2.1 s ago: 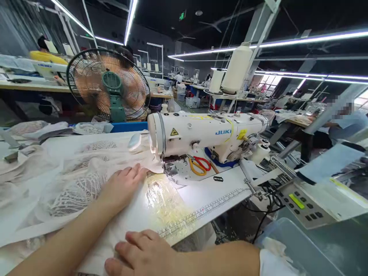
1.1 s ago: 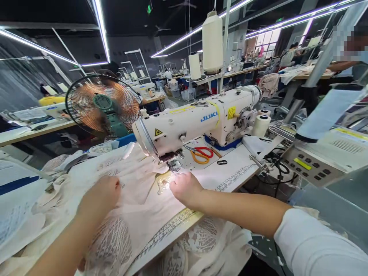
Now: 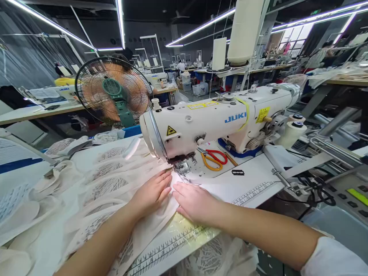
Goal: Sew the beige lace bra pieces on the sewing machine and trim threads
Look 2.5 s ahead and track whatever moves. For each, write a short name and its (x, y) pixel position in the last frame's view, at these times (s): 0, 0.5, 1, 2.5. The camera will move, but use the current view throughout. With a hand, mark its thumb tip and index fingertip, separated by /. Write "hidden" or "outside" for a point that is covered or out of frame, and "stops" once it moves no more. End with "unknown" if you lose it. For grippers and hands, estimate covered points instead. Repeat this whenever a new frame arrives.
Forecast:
left hand: (170, 187)/(172, 178) (171, 183)/(174, 175) (172, 183)/(176, 177) (176, 198)/(181, 190)
right hand: (174, 211)/(173, 194) (182, 206)/(178, 194) (184, 205)/(182, 201) (183, 201)/(178, 192)

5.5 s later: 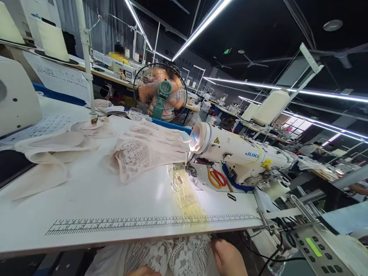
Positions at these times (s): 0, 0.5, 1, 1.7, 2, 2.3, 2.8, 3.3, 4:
beige lace bra piece: (178, 257) (210, 229) (138, 168) (134, 164) (138, 162) (137, 162) (137, 162) (140, 161) (146, 157)
right hand: (216, 247)/(211, 253) (232, 212)/(226, 215) (189, 182)/(184, 186) (190, 203)/(185, 194) (192, 205)/(188, 195) (191, 206)/(187, 195) (188, 205)/(184, 193) (186, 198)/(183, 188) (188, 198)/(185, 192)

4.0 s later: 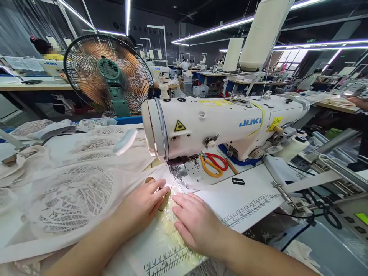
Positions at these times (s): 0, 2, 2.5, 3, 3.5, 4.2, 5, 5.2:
beige lace bra piece: (78, 203) outside (83, 223) (110, 216) (79, 211) (83, 208) stops
left hand: (162, 195)/(170, 192) (31, 214)/(38, 222) (135, 189)/(146, 185) (147, 164)/(149, 159) (151, 212)/(160, 208) (165, 188)/(168, 179) (164, 187)/(167, 183) (164, 189)/(165, 185)
right hand: (176, 223)/(170, 214) outside (175, 208)/(171, 206) (166, 208)/(164, 199) (167, 208)/(160, 194) (168, 206)/(163, 196) (179, 220)/(171, 206) (178, 220)/(171, 207)

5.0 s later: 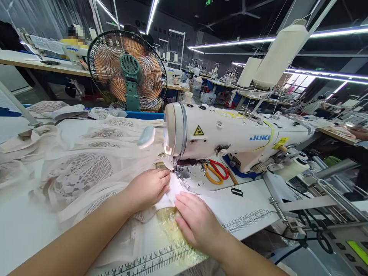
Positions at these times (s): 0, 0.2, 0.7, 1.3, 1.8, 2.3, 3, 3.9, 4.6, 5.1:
beige lace bra piece: (95, 190) (96, 190) (96, 188) (98, 187) (98, 187) (94, 188) (93, 189) (103, 185) (116, 181) (117, 178)
left hand: (167, 185)/(170, 181) (168, 186)/(168, 182) (166, 191)/(168, 181) (167, 190)/(168, 179) (166, 192)/(167, 180) (166, 191)/(167, 180) (168, 190)/(168, 179) (168, 177)/(168, 171) (172, 188)/(176, 186) (169, 184)/(175, 183)

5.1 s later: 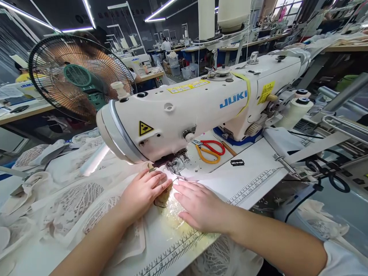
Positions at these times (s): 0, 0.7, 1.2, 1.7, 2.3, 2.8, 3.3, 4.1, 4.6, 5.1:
beige lace bra piece: (89, 213) (90, 204) (83, 204) (89, 198) (71, 186) stops
beige lace bra piece: hidden hidden hidden (202, 262) (217, 255) (163, 254) (112, 208) (103, 220) (102, 218) (95, 216)
left hand: (162, 187)/(170, 182) (155, 176)/(165, 172) (142, 198)/(147, 195) (102, 227)/(105, 211) unknown
right hand: (179, 216)/(174, 197) (178, 216)/(174, 199) (179, 216)/(174, 201) (227, 253)/(216, 237) outside (187, 242)/(178, 217) (171, 192)/(171, 196) (189, 217)/(182, 209) (187, 218)/(179, 208) (180, 215)/(173, 204)

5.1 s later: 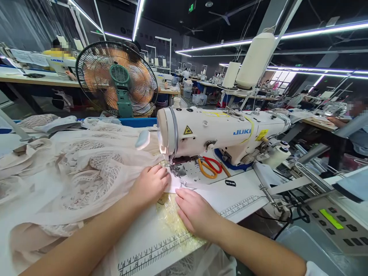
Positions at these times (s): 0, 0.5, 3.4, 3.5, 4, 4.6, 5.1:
beige lace bra piece: (89, 195) (87, 192) (93, 211) (109, 211) (112, 223) (106, 227) (91, 233)
left hand: (167, 182)/(167, 183) (166, 195)/(173, 192) (104, 163)/(102, 167) (138, 164)/(138, 165) (153, 163)/(150, 158) (107, 195)/(93, 205) (80, 203)/(80, 210)
right hand: (178, 212)/(173, 202) (177, 214)/(171, 206) (198, 204)/(199, 208) (174, 213)/(174, 220) (162, 223)/(163, 220) (161, 213)/(162, 205) (152, 234)/(153, 204)

